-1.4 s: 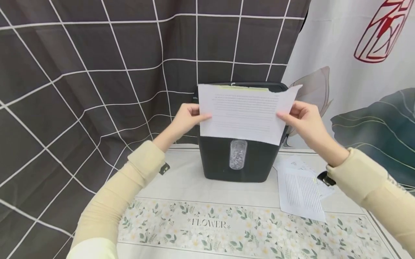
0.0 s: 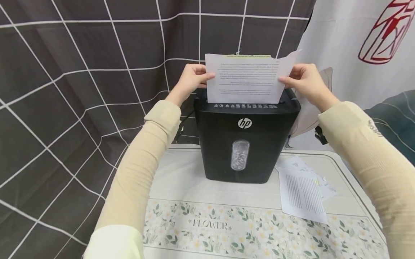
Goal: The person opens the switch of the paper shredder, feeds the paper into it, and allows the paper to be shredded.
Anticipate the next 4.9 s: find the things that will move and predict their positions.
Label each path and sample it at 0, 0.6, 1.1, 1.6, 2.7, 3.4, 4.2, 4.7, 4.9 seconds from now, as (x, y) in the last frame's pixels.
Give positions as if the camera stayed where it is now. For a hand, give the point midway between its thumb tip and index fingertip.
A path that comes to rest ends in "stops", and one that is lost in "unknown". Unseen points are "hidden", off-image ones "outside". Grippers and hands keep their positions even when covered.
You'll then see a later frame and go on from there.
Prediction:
torn text sheet with a pointed corner: (246, 79) (246, 86) (245, 88) (245, 94) hidden hidden hidden hidden hidden
left hand: (218, 74) (219, 85) (219, 87) (221, 85) (223, 88) (226, 87) (255, 105) (270, 147) (269, 157)
right hand: (282, 77) (279, 86) (279, 88) (279, 87) (280, 88) (285, 86) (309, 93) (323, 116) (327, 126)

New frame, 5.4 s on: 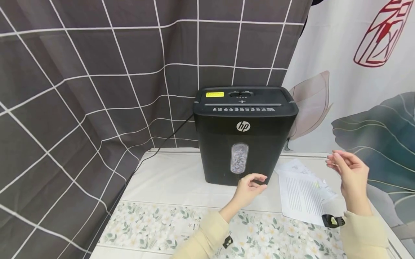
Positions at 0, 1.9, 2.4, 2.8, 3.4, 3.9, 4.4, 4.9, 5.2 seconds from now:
torn text sheet with a clipped corner: (302, 197) (302, 196) (301, 197) (302, 197) (308, 205) (304, 209) (287, 204) (269, 196) (254, 184)
left hand: (269, 184) (280, 192) (289, 197) (288, 198) (280, 190) (278, 191) (271, 193) (253, 188) (237, 180)
right hand: (340, 153) (333, 206) (329, 206) (330, 203) unknown

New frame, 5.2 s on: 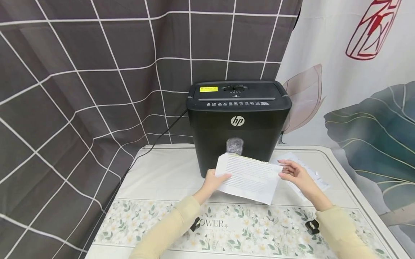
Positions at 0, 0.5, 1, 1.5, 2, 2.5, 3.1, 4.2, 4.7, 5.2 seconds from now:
torn text sheet with a clipped corner: (249, 178) (236, 167) (236, 155) (240, 142) (240, 118) (239, 100) (240, 74) (240, 75) (238, 78) (239, 83)
left hand: (232, 175) (219, 166) (217, 156) (218, 145) (213, 121) (206, 96) (205, 65) (211, 67) (208, 71) (210, 78)
right hand: (281, 170) (267, 166) (259, 156) (265, 141) (272, 119) (274, 98) (279, 80) (280, 80) (276, 82) (277, 88)

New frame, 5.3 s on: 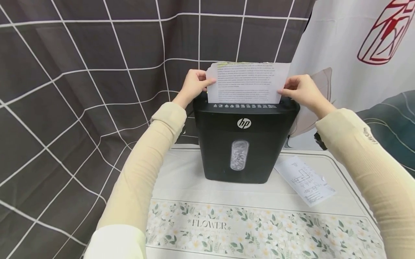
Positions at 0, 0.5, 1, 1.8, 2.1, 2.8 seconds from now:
torn text sheet with a clipped corner: (246, 84) (246, 88) (243, 93) (244, 101) (244, 101) hidden
left hand: (218, 79) (217, 84) (219, 86) (222, 93) (222, 90) (223, 89)
right hand: (283, 90) (275, 87) (274, 89) (272, 91) (273, 90) (285, 89)

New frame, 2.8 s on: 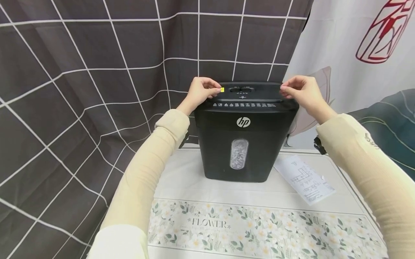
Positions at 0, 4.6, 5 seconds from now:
torn sheet with a technical drawing: (303, 178) (297, 199) (294, 196)
left hand: (223, 88) (279, 196) (271, 192)

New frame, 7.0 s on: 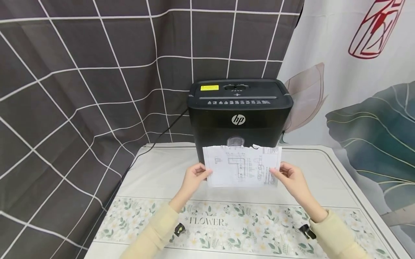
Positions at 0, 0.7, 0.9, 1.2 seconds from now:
torn sheet with a technical drawing: (242, 166) (239, 149) (239, 140) (239, 128)
left hand: (212, 172) (206, 156) (204, 146) (202, 135)
right hand: (274, 170) (278, 151) (279, 143) (279, 131)

